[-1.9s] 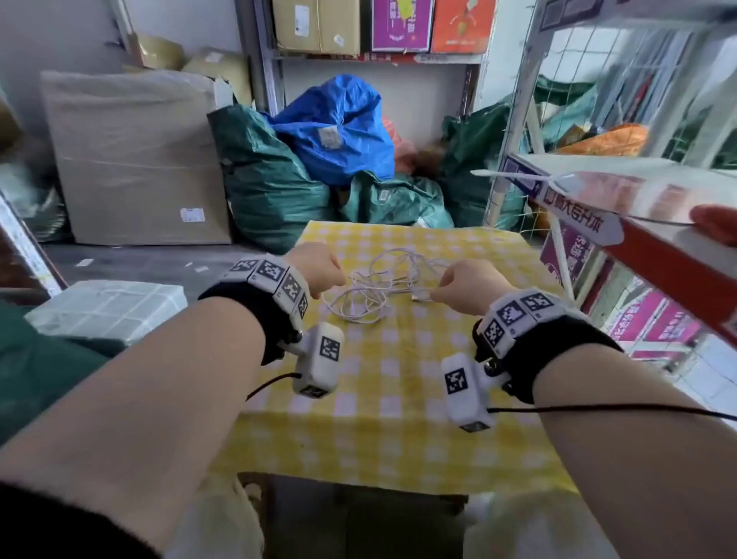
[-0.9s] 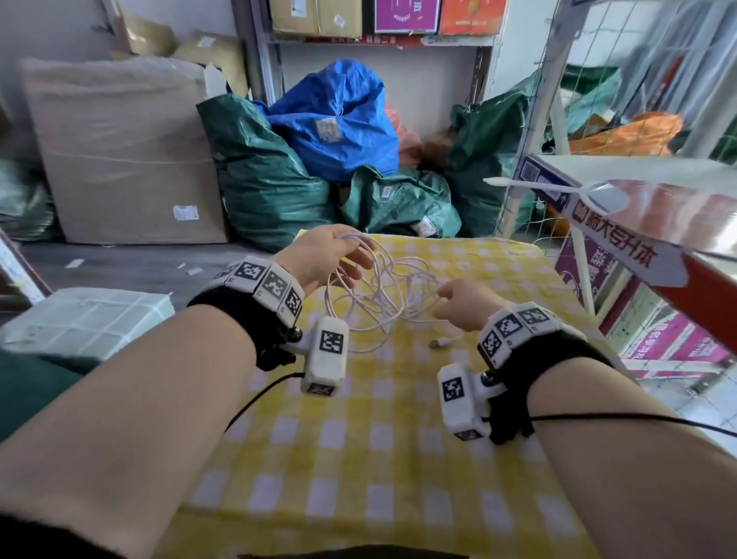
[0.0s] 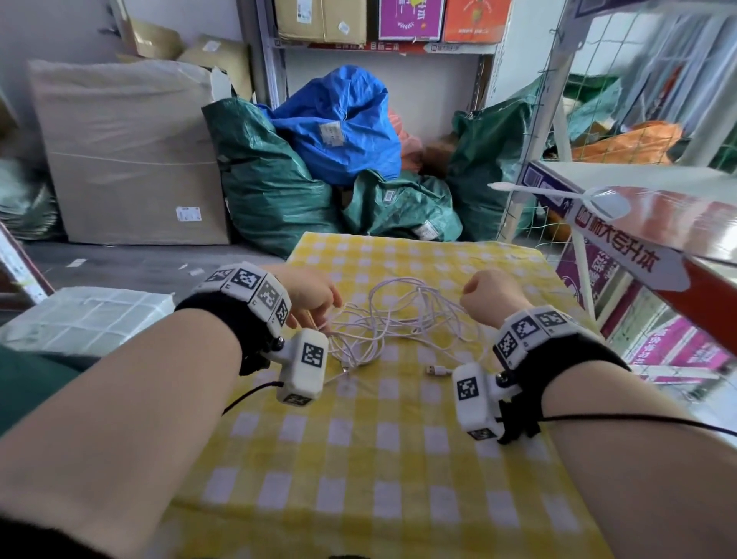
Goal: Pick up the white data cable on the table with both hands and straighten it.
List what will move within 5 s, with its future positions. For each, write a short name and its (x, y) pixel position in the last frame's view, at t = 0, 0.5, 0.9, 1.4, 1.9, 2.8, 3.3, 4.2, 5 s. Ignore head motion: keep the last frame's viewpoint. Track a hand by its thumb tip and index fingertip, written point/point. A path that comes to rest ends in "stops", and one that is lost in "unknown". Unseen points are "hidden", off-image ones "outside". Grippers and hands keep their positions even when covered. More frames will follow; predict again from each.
white data cable: (389, 319) (399, 320) (412, 318) (418, 306) (402, 299) (383, 302) (387, 305) (399, 312) (411, 327)
left hand: (317, 311)/(341, 309) (365, 295)/(367, 296) (386, 299)/(388, 285) (409, 310)/(408, 270) (369, 272)/(378, 272) (355, 262)/(356, 262) (349, 272)/(358, 276) (391, 296)/(388, 278) (398, 321)/(378, 322)
right hand: (473, 297)/(468, 304) (477, 325)/(477, 332) (457, 315)/(456, 300) (449, 257)/(441, 251) (445, 249)/(437, 246) (450, 326)/(437, 306) (439, 289)/(441, 290) (447, 292)/(445, 297) (445, 271)/(438, 277)

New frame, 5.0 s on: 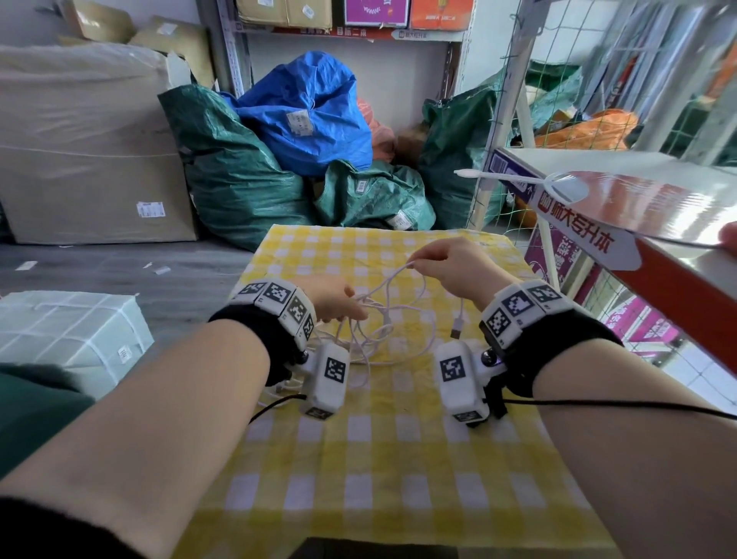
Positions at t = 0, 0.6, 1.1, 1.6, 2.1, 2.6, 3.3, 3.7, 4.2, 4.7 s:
white data cable: (380, 317) (357, 270) (345, 302) (337, 311) (332, 315) (331, 313) (353, 327) (334, 285) (316, 293) (327, 297)
left hand: (367, 312)/(348, 313) (358, 299)/(349, 269) (347, 264)/(307, 296) (331, 275)/(333, 277) (331, 297)/(330, 280) (333, 295)/(334, 273) (351, 313)/(369, 294) (306, 263)/(330, 259) (273, 265)/(293, 263) (293, 260)/(316, 250)
right hand: (412, 259)/(406, 265) (423, 265)/(420, 277) (415, 290)/(411, 294) (400, 313)/(393, 315) (351, 333)/(352, 338) (350, 315)/(352, 323) (376, 271)/(374, 283) (427, 220)/(418, 221) (436, 207)/(429, 215) (433, 245)/(414, 230)

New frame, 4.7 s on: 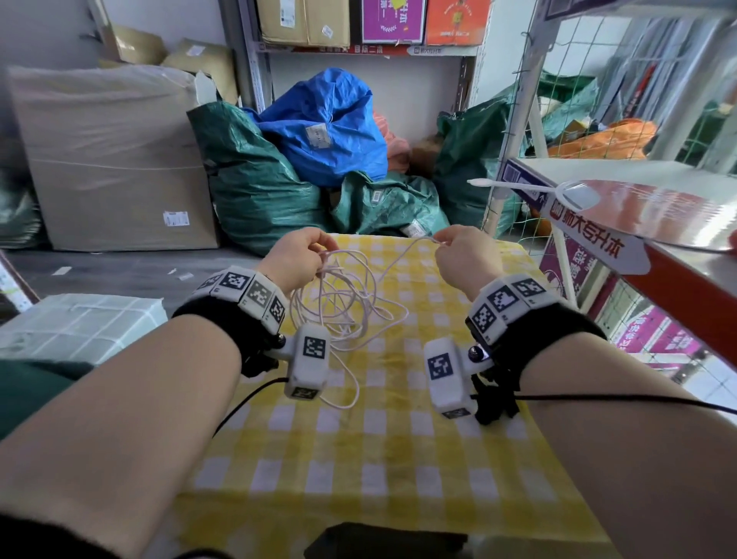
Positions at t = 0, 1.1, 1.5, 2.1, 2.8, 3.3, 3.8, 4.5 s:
white data cable: (346, 297) (360, 317) (369, 319) (354, 323) (352, 323) (367, 324) (366, 327) (354, 326)
left hand: (315, 263)/(336, 254) (368, 289)/(367, 295) (371, 288)/(380, 285) (342, 256)/(344, 276) (327, 236)/(327, 256) (394, 245)/(377, 265) (345, 291)/(351, 278) (364, 229)/(356, 238)
right hand: (446, 249)/(428, 236) (433, 228)/(422, 243) (388, 265)/(367, 253) (459, 208)/(450, 230) (447, 192)/(450, 227) (385, 245)/(385, 253) (390, 282)/(394, 298) (360, 222)/(356, 249)

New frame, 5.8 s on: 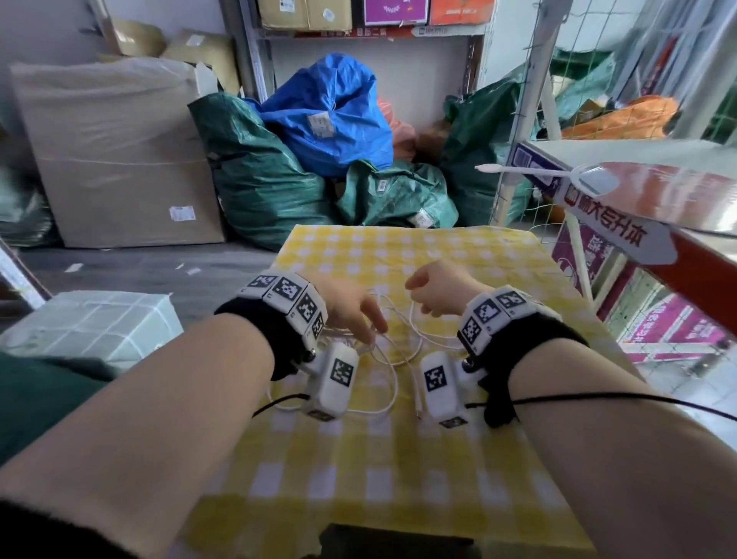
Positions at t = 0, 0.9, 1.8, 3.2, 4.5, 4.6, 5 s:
white data cable: (391, 346) (366, 288) (360, 287) (326, 268) (336, 296) (335, 292) (362, 290)
left hand: (374, 341)/(388, 333) (381, 259)/(379, 236) (371, 221)/(366, 231) (322, 224)/(319, 243) (289, 211)/(282, 225) (295, 208)/(292, 223) (381, 219)/(375, 243)
right hand: (421, 292)/(408, 289) (431, 205)/(414, 190) (438, 205)/(437, 225) (493, 229)/(493, 231) (510, 210)/(502, 207) (513, 215)/(506, 208) (379, 220)/(372, 226)

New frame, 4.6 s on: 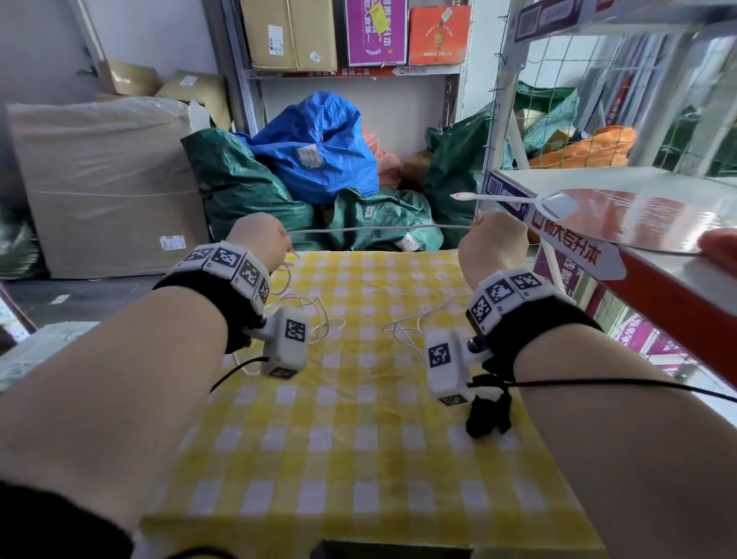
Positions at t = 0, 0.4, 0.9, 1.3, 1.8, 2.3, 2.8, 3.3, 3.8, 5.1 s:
white data cable: (322, 313) (347, 311) (340, 310) (338, 301) (336, 300) (293, 248) (324, 299) (331, 309) (328, 311) (332, 359)
left hand: (284, 236)/(282, 250) (363, 245)/(359, 267) (335, 260)/(338, 257) (339, 249)/(345, 246) (317, 270)/(269, 269) (221, 272)/(216, 257) (295, 281)/(296, 269) (353, 247)/(352, 270) (339, 253)/(338, 273) (341, 269)/(339, 276)
right hand: (483, 238)/(477, 232) (361, 246)/(355, 251) (416, 226)/(418, 248) (358, 243)/(356, 253) (416, 214)/(424, 244) (461, 205)/(455, 231) (426, 223)/(422, 242) (425, 209)/(414, 225) (445, 235)/(436, 219) (366, 258)/(355, 225)

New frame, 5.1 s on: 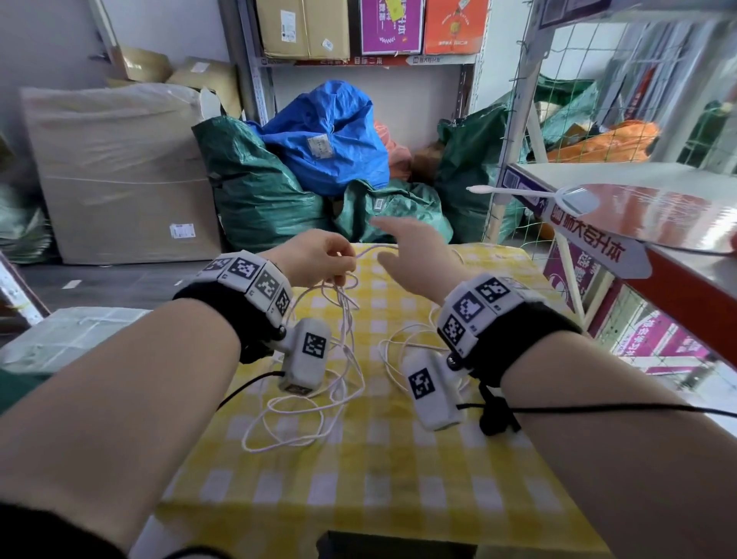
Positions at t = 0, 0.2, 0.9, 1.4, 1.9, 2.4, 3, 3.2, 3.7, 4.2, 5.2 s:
white data cable: (346, 352) (346, 352) (354, 300) (353, 309) (375, 328) (355, 319) (351, 326) (343, 335) (352, 291) (307, 294) (402, 333)
left hand: (356, 260)/(354, 268) (360, 277)/(360, 278) (261, 261)/(277, 263) (324, 305)/(334, 283) (350, 321)/(359, 315) (337, 284)/(338, 278) (340, 294)/(346, 280) (359, 307)/(358, 307) (303, 253)/(320, 254) (232, 279)/(240, 284) (304, 277)/(284, 302)
right hand: (382, 249)/(372, 216) (366, 258)/(364, 264) (425, 226)/(419, 239) (411, 219)/(406, 229) (453, 259)/(446, 257) (356, 325)/(366, 326) (361, 274)/(369, 286) (362, 269)/(370, 280) (399, 242)/(401, 254) (437, 234)/(436, 254) (490, 239)/(479, 258)

